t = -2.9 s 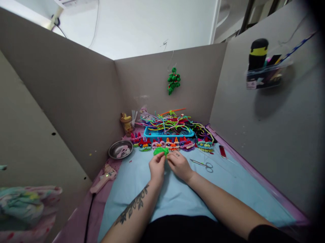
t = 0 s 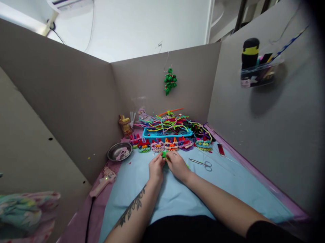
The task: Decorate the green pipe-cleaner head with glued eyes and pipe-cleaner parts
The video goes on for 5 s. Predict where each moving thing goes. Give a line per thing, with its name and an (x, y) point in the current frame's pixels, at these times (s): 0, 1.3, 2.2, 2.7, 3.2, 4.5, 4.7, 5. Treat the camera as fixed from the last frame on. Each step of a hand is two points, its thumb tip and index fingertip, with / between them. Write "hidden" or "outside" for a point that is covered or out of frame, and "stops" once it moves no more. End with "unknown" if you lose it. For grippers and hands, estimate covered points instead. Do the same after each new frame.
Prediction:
green pipe-cleaner head: (164, 155) (157, 150) (161, 149) (161, 151) (161, 152) (166, 152) stops
left hand: (163, 155)/(162, 153) (154, 153)/(152, 151) (159, 155)/(154, 147) (157, 154)/(154, 146) (154, 154)/(153, 148) (158, 154)/(158, 148) (159, 152)/(162, 150) (160, 154)/(162, 152)
right hand: (169, 158)/(165, 159) (168, 161)/(168, 153) (167, 154)/(168, 153) (168, 157)/(169, 154) (170, 155)/(170, 151) (173, 149)/(173, 148) stops

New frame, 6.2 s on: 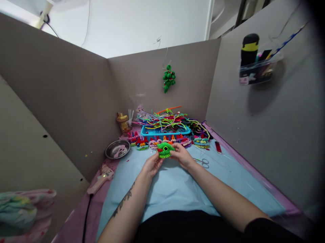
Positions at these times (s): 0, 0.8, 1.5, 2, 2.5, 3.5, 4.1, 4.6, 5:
green pipe-cleaner head: (165, 150) (169, 155) (166, 154) (165, 156) (165, 157) (165, 158) (164, 153) (165, 158) (165, 158)
left hand: (159, 152)/(161, 152) (162, 152)/(163, 147) (162, 153)/(160, 148) (163, 154)/(162, 151) (163, 153)/(162, 154) (163, 155)/(163, 157) stops
right hand: (170, 151)/(172, 148) (172, 151)/(174, 146) (170, 152)/(172, 148) (168, 155)/(169, 152) (169, 156)/(168, 153) (170, 158)/(167, 155) (168, 156)/(167, 153) (168, 156)/(165, 155) (168, 156)/(166, 156)

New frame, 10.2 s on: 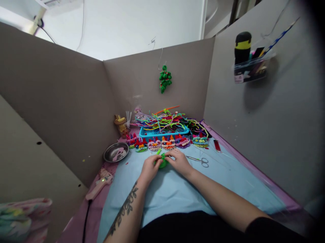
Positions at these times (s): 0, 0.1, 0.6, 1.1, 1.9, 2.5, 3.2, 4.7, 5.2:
green pipe-cleaner head: (162, 161) (163, 161) (163, 161) (164, 162) (164, 161) (164, 161) (159, 159) (151, 153) (156, 155)
left hand: (161, 160)/(163, 158) (162, 161)/(164, 158) (163, 162)/(164, 161) (163, 163)/(165, 161) (162, 162)/(165, 161) (163, 162)/(165, 162) (153, 154)/(152, 152) (150, 152)/(147, 147) (154, 155)/(151, 149)
right hand: (166, 157)/(164, 157) (166, 157)/(164, 157) (166, 158)/(163, 158) (167, 160)/(165, 160) (168, 162)/(166, 161) (167, 160)/(165, 162) (167, 151)/(162, 150) (159, 170)/(159, 163) (166, 152)/(165, 151)

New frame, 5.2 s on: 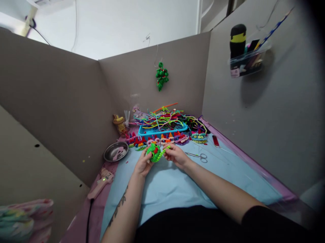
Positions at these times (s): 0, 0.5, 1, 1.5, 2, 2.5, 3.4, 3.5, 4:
green pipe-cleaner head: (154, 153) (158, 155) (164, 147) (161, 148) (161, 147) (159, 149) stops
left hand: (152, 153)/(150, 147) (155, 158)/(155, 147) (165, 162)/(156, 144) (160, 157)/(154, 146) (157, 154)/(149, 142) (153, 152)/(151, 144) (153, 153)/(149, 150) (153, 153)/(150, 149) (152, 151)/(152, 150)
right hand: (165, 150)/(164, 149) (165, 150)/(165, 150) (170, 144)/(170, 139) (168, 148)/(168, 142) (168, 148)/(169, 143) (166, 151)/(165, 145) stops

